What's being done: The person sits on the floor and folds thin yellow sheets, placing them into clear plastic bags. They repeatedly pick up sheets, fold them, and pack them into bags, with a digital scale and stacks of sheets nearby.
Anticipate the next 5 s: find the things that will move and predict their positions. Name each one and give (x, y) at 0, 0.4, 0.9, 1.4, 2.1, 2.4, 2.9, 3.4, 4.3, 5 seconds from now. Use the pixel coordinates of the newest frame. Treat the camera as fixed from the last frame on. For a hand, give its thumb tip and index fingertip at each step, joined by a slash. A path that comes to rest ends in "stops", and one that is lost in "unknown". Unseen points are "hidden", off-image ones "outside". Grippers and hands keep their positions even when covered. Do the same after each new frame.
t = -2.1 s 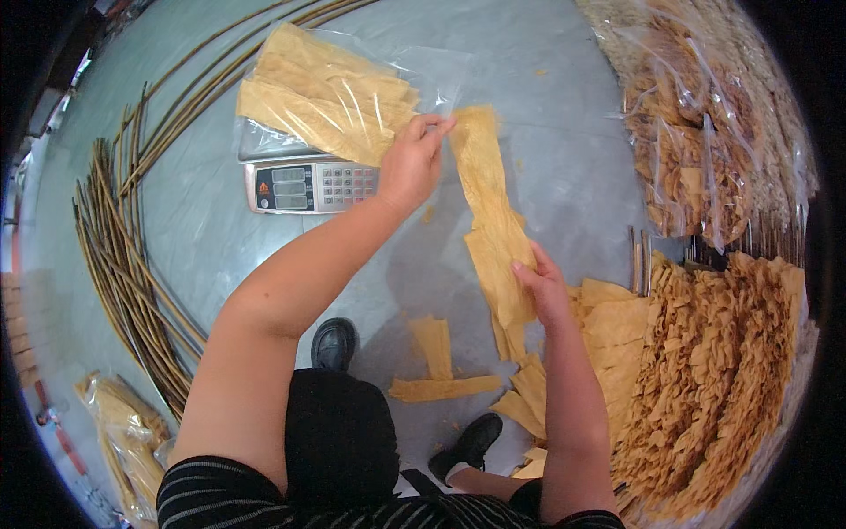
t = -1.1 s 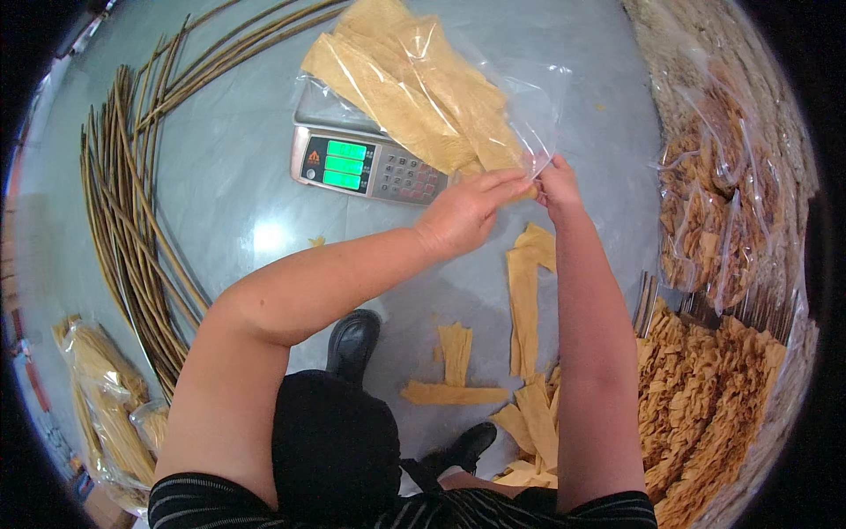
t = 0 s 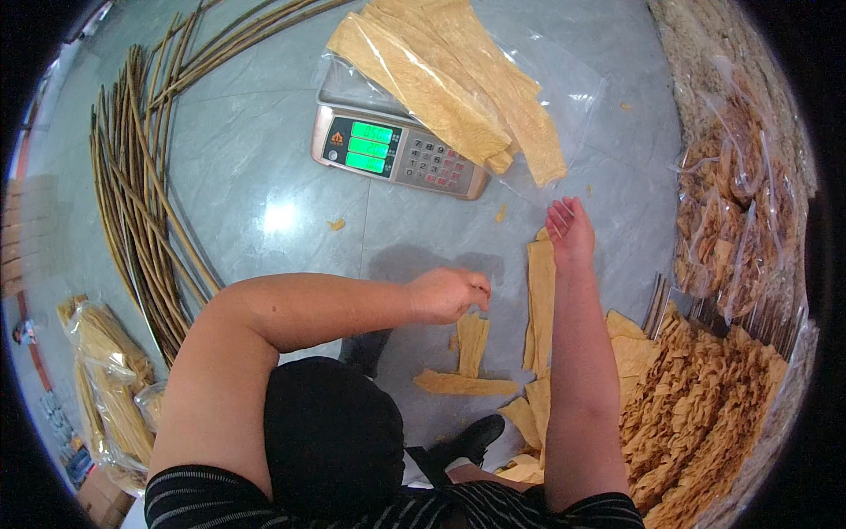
clear bag filled with yellow sheets: (449, 86) (450, 83) (532, 124) (581, 481) (428, 438) (436, 436) (456, 448) (444, 449) (452, 468) (436, 419)
left hand: (465, 304)/(482, 308) (462, 308)/(478, 313) (465, 205)/(494, 203) outside/(514, 523) (448, 480)/(439, 473) (458, 498)/(458, 488) (394, 503)/(387, 480) (338, 510)/(355, 501) outside (301, 483)/(304, 469)
right hand: (577, 198)/(565, 198) (544, 157)/(543, 143) (702, 188)/(672, 185) (600, 505)/(568, 506) (478, 514)/(502, 502) (461, 512)/(473, 506) (554, 521)/(554, 516) (562, 513)/(555, 514) (571, 511)/(570, 507) (540, 503)/(540, 491)

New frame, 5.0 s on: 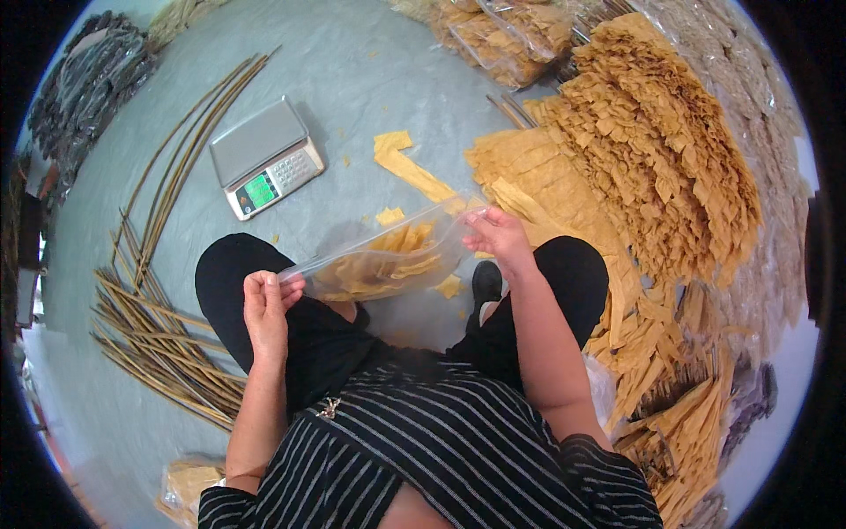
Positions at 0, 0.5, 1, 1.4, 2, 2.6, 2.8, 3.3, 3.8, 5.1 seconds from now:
clear bag filled with yellow sheets: (383, 258) (395, 251) (394, 248) (396, 249) (394, 250) (395, 250) (392, 251) (376, 261) (365, 257) (395, 252)
left hand: (272, 276)/(275, 274) (282, 244)/(286, 245) (291, 238)/(295, 241) (295, 238)/(300, 241) (304, 240)/(307, 240) (297, 234)/(300, 233) (288, 227)/(288, 224) (475, 237)/(466, 228) (470, 228)/(463, 225) (302, 230)/(300, 226)
right hand: (477, 213)/(470, 211) (515, 197)/(512, 203) (503, 202)/(500, 202) (507, 203)/(506, 205) (502, 205)/(498, 207) (507, 209)/(503, 210) (507, 221)/(500, 220) (495, 233)/(489, 230) (496, 229)/(491, 229) (522, 219)/(516, 218)

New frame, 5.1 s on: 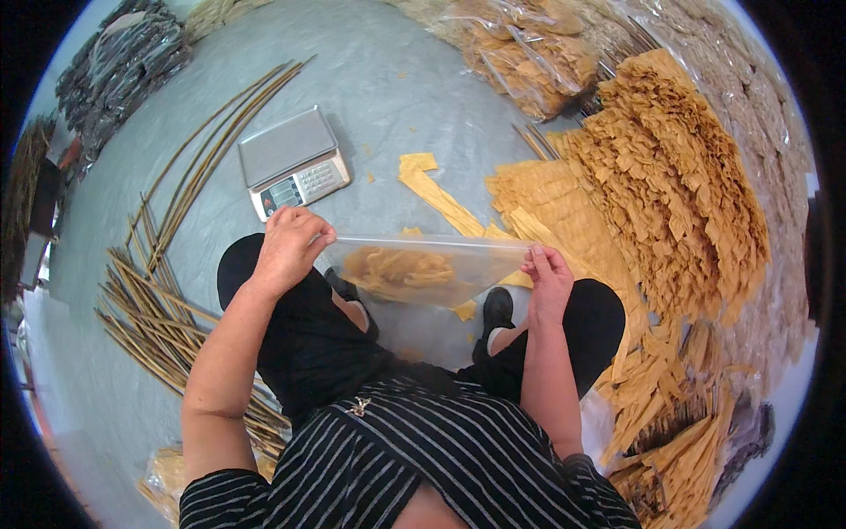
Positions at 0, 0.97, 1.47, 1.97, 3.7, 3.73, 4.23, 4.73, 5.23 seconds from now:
clear bag filled with yellow sheets: (416, 270) (476, 271) (427, 277) (451, 264) hidden hidden hidden hidden hidden
bunch of yellow strips: (529, 231) (529, 231) (529, 231) (529, 231) (529, 231) (529, 231) (529, 231) (523, 261) (511, 262)
left hand: (328, 238)/(327, 234) (378, 266)/(380, 266) (376, 255)/(379, 254) (355, 212)/(361, 219) (329, 207)/(327, 202) (333, 204)/(331, 201) (429, 205)/(429, 205) (462, 214)/(464, 210) (462, 206)/(468, 200)
right hand: (539, 248)/(534, 247) (405, 272)/(399, 253) (479, 260)/(478, 254) (559, 232)/(560, 233) (544, 333)/(530, 329) (540, 336)/(527, 332) (545, 319)/(556, 308) (535, 303)/(544, 284) (570, 274)/(579, 266)

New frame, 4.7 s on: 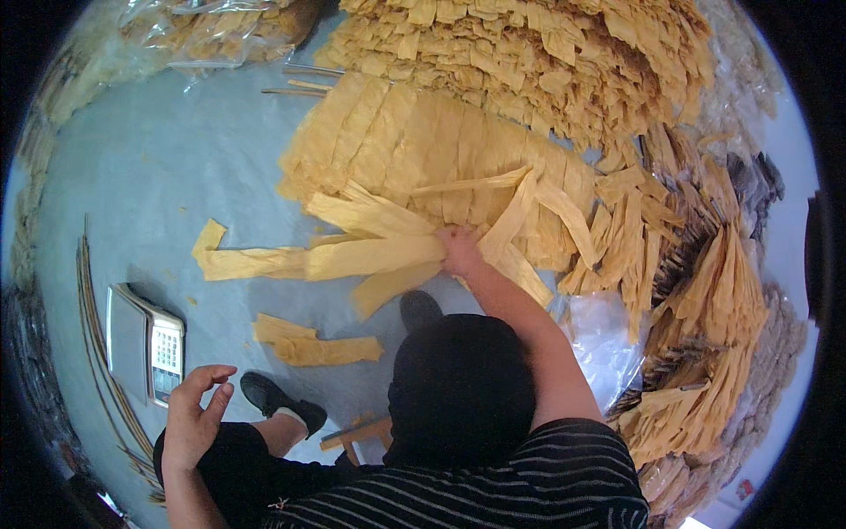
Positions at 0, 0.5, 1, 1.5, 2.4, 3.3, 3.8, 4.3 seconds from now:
bunch of yellow strips: (383, 249) (360, 291) stops
long folded yellow strip: (516, 198) (510, 186) (328, 248) (237, 349) (236, 316) (311, 257) stops
wide yellow strip: (526, 275) (526, 275) (526, 275) (526, 275) (421, 236) (402, 263) stops
left hand: (231, 390)/(230, 373) (225, 369)/(226, 348) (219, 298)/(223, 285) (158, 272)/(152, 250) (194, 309)/(196, 300) (152, 306)/(147, 273) (149, 374)/(148, 357) (165, 376)/(167, 359)
right hand: (439, 266)/(436, 235) (455, 205)/(460, 185) (341, 283)/(329, 274) (369, 219)/(371, 194) (431, 211)/(430, 190) (439, 341)/(437, 331) (486, 347)/(483, 339) (523, 375)/(526, 370)

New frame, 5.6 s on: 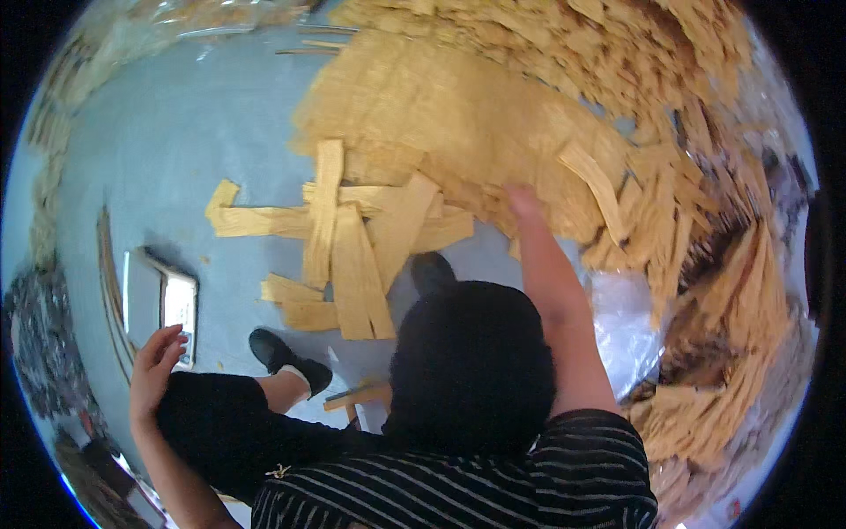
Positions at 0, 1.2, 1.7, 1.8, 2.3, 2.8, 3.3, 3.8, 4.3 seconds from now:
empty clear plastic bag: (624, 328) (607, 344) (618, 356) (626, 356) (528, 126) (247, 200) (216, 251) (210, 348) (231, 338)
left hand: (177, 346)/(179, 329) (174, 344)/(177, 325) (175, 354)/(176, 331) (173, 359)/(174, 336) (213, 416)/(214, 356) (208, 332)/(214, 283) (187, 353)/(195, 327) (152, 340)/(166, 349) (174, 324)/(187, 331)
right hand: (508, 189)/(516, 189) (572, 365)/(570, 368) (672, 368)/(666, 355) (701, 368)/(696, 350) unknown

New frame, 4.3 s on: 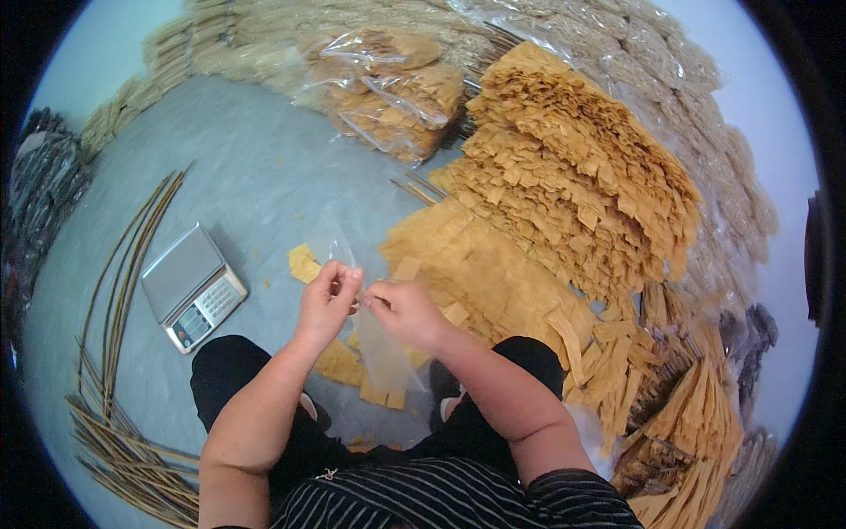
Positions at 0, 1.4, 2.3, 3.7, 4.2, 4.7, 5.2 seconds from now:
empty clear plastic bag: (368, 311) (370, 325) hidden hidden hidden (242, 292) (249, 290)
left hand: (357, 273)/(352, 286) (358, 283)/(365, 286) (325, 286)/(322, 286) (294, 287)/(299, 286) (271, 295)/(279, 292) (262, 289)/(277, 283) (289, 264)/(290, 261)
right hand: (368, 299)/(374, 300) (369, 283)/(369, 278) (289, 278)/(309, 263) (267, 282)/(295, 275) (273, 287)/(300, 276) (274, 280)/(293, 274) (259, 269)/(275, 276)

